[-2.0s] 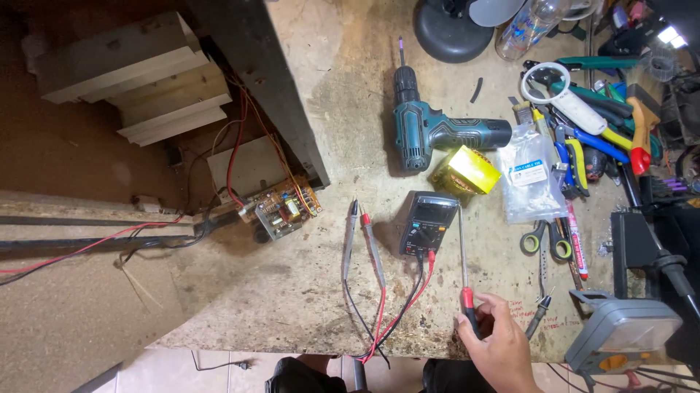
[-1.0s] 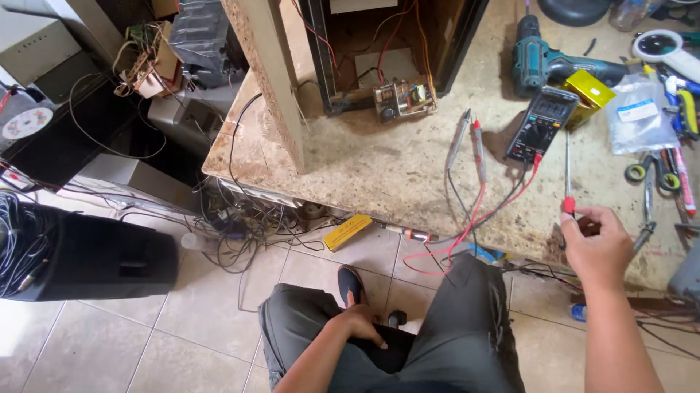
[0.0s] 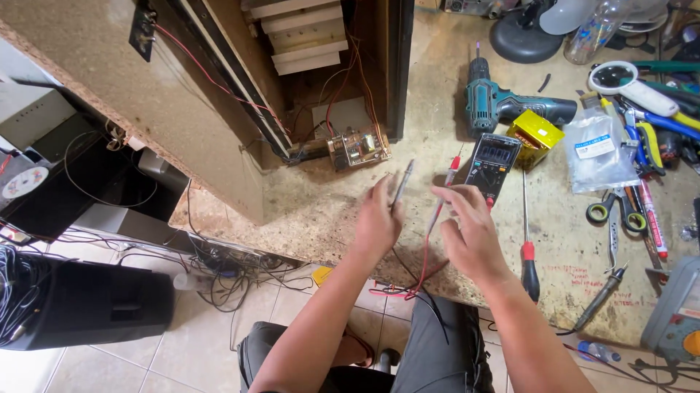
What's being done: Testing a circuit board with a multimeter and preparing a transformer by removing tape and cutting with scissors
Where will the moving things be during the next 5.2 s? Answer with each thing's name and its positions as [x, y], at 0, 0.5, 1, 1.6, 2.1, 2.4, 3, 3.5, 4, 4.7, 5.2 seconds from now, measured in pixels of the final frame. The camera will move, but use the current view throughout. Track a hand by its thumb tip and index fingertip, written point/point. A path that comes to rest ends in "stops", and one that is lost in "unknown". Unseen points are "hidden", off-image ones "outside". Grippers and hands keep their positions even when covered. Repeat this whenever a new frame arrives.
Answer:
red multimeter test probe: [447, 182] [432, 155] [425, 161] [419, 162] stops
black multimeter test probe: [402, 182] [383, 207] [379, 226] [379, 200] [380, 195] [379, 195] [383, 186] stops
left hand: [397, 208]/[389, 182] [387, 240]/[397, 228] [375, 231]/[386, 221] [386, 199]/[384, 190] [383, 194]/[384, 193] [381, 192]/[383, 194] [389, 189]/[388, 193] stops
right hand: [450, 219]/[432, 191] [428, 150]/[421, 148] [422, 154]/[418, 161] [411, 156]/[411, 160] stops

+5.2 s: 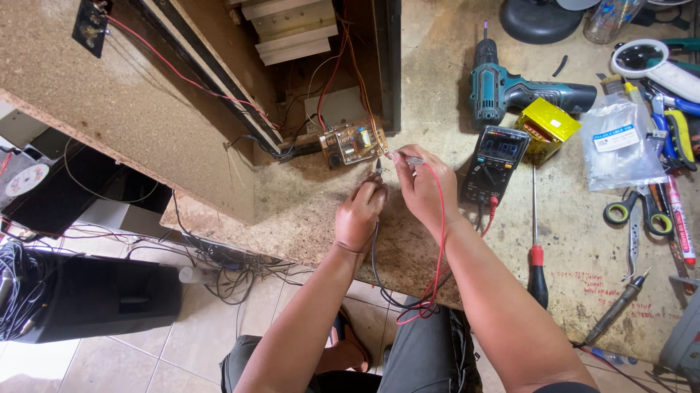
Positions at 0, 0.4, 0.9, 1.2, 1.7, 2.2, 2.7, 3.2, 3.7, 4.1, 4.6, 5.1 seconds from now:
red multimeter test probe: [408, 159] [406, 159] [408, 157] [408, 158] [407, 159] [415, 157] [418, 174] [408, 187] stops
black multimeter test probe: [377, 178] [377, 178] [377, 176] [377, 176] [377, 176] [377, 176] [357, 178] [365, 163] [370, 161] [372, 161] [374, 160] [380, 160]
left hand: [383, 185]/[382, 194] [382, 188]/[381, 192] [382, 189]/[382, 193] [382, 190]/[382, 192] [381, 189]/[382, 194] [382, 188]/[379, 194] [363, 176]/[363, 169] [378, 164]/[371, 153] [379, 162]/[373, 152] [381, 162]/[375, 151] [381, 161]/[376, 151] [387, 159]/[381, 148]
right hand: [397, 156]/[395, 157] [396, 155]/[396, 157] [397, 154]/[396, 155] [395, 154]/[397, 156] [396, 155]/[395, 156] [404, 152]/[402, 156] [410, 173]/[403, 164] [402, 186]/[392, 181] [401, 184]/[392, 178] stops

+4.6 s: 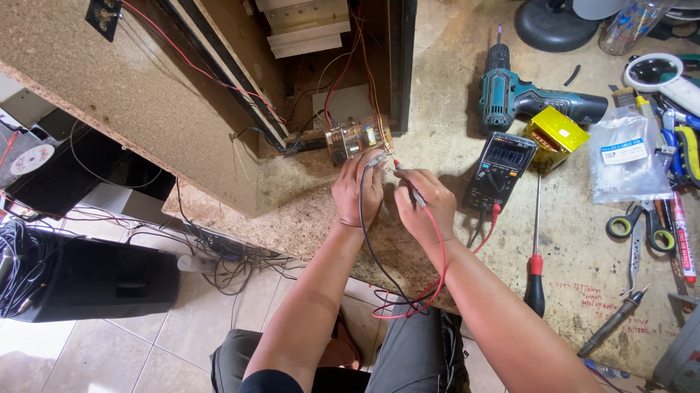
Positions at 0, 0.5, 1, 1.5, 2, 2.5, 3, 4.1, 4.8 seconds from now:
red multimeter test probe: [411, 184] [410, 185] [409, 184] [407, 182] [407, 183] [413, 183] [417, 181] [417, 166] [407, 184]
black multimeter test probe: [376, 159] [383, 160] [382, 159] [383, 157] [382, 157] [382, 158] [380, 161] [377, 164] [408, 179]
left hand: [384, 161]/[379, 151] [390, 160]/[384, 148] [390, 159]/[384, 148] [391, 159]/[386, 148] [390, 160]/[384, 149] [389, 160]/[382, 149] [388, 162]/[378, 152] [383, 168]/[377, 157] [382, 194]/[380, 176]
right hand: [403, 183]/[394, 176] [401, 184]/[391, 176] [401, 183]/[391, 174] [400, 184]/[392, 174] [401, 181]/[393, 173] [407, 178]/[399, 170] [407, 178]/[404, 167] [404, 161]/[406, 158] [387, 190]/[385, 180]

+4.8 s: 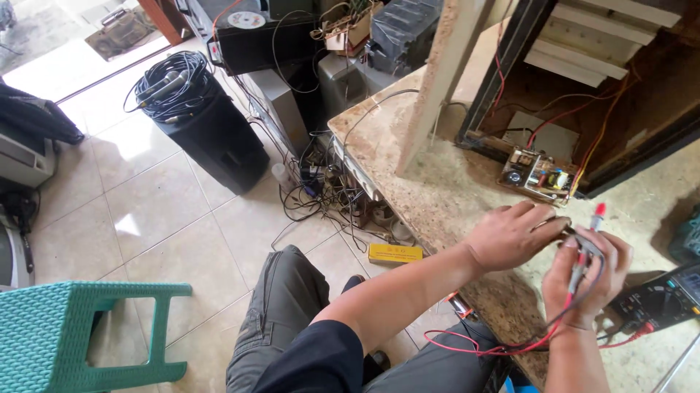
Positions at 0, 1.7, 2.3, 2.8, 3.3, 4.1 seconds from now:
red multimeter test probe: [585, 246] [567, 290] hidden hidden [585, 280] [585, 280]
black multimeter test probe: [583, 241] [556, 277] hidden hidden [574, 278] [574, 278]
black power cord with plug: [280, 234] [236, 250] [311, 240] [292, 248] [228, 243] [354, 200]
left hand: [550, 237]/[563, 222] [149, 211]/[176, 236] [235, 306]/[251, 303] [148, 299]/[142, 307] [67, 213]/[64, 187] [360, 204]/[358, 194]
right hand: [575, 239]/[581, 229] [535, 285]/[548, 258] [277, 220]/[274, 244] [366, 176]/[364, 191] [339, 309]/[345, 300] [419, 368]/[419, 356]

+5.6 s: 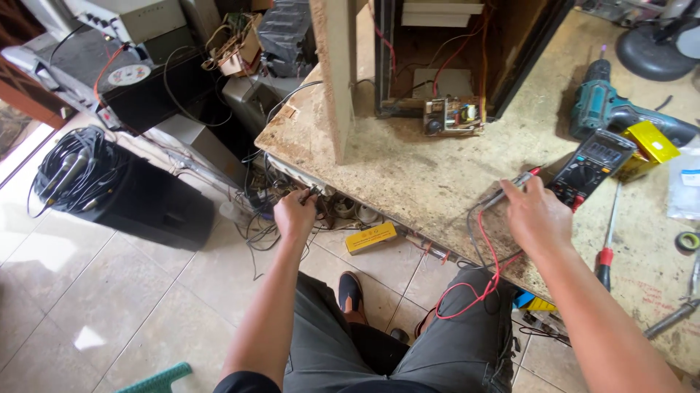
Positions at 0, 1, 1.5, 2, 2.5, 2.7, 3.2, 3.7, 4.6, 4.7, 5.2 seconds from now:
red multimeter test probe: [511, 188] [482, 204] [500, 167] [530, 140] [513, 139] [511, 139] [504, 139] stops
black multimeter test probe: [498, 194] [469, 212] [444, 166] [455, 143] [451, 139] [452, 140] [458, 142] [456, 144] stops
black power cord with plug: [306, 198] [293, 259] stops
left hand: [313, 196]/[308, 192] [441, 217]/[443, 204] [463, 162]/[465, 151] [481, 136]/[478, 128] [478, 134]/[472, 128] [478, 135]/[474, 128] [479, 138]/[476, 129] [477, 138]/[472, 129] stops
right hand: [510, 202]/[504, 180] [486, 215]/[478, 202] [499, 170]/[498, 162] [538, 127]/[532, 124] [520, 126]/[521, 124] [517, 125]/[518, 125] [510, 130]/[512, 127] stops

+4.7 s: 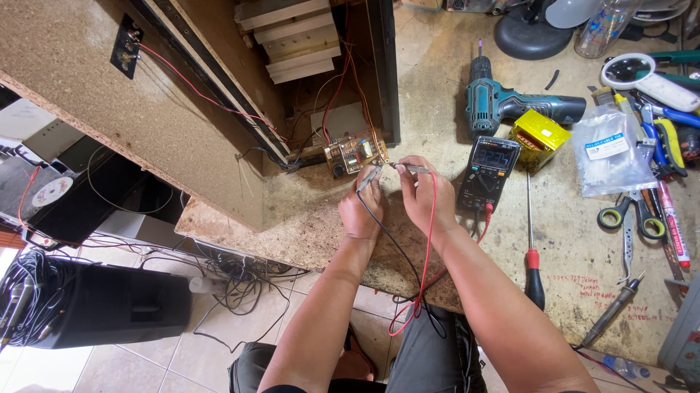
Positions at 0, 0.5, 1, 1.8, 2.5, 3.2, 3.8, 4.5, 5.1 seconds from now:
red multimeter test probe: [411, 168] [412, 167] [413, 170] [413, 168] [413, 168] [412, 171] [411, 183] [407, 184] [400, 194]
right hand: [399, 167]/[401, 164] [398, 168]/[400, 163] [401, 170]/[401, 166] [402, 168]/[402, 165] [401, 167]/[402, 164] [401, 172]/[401, 168] [398, 179]/[394, 171] [396, 181]/[392, 174] [394, 195]/[389, 190]

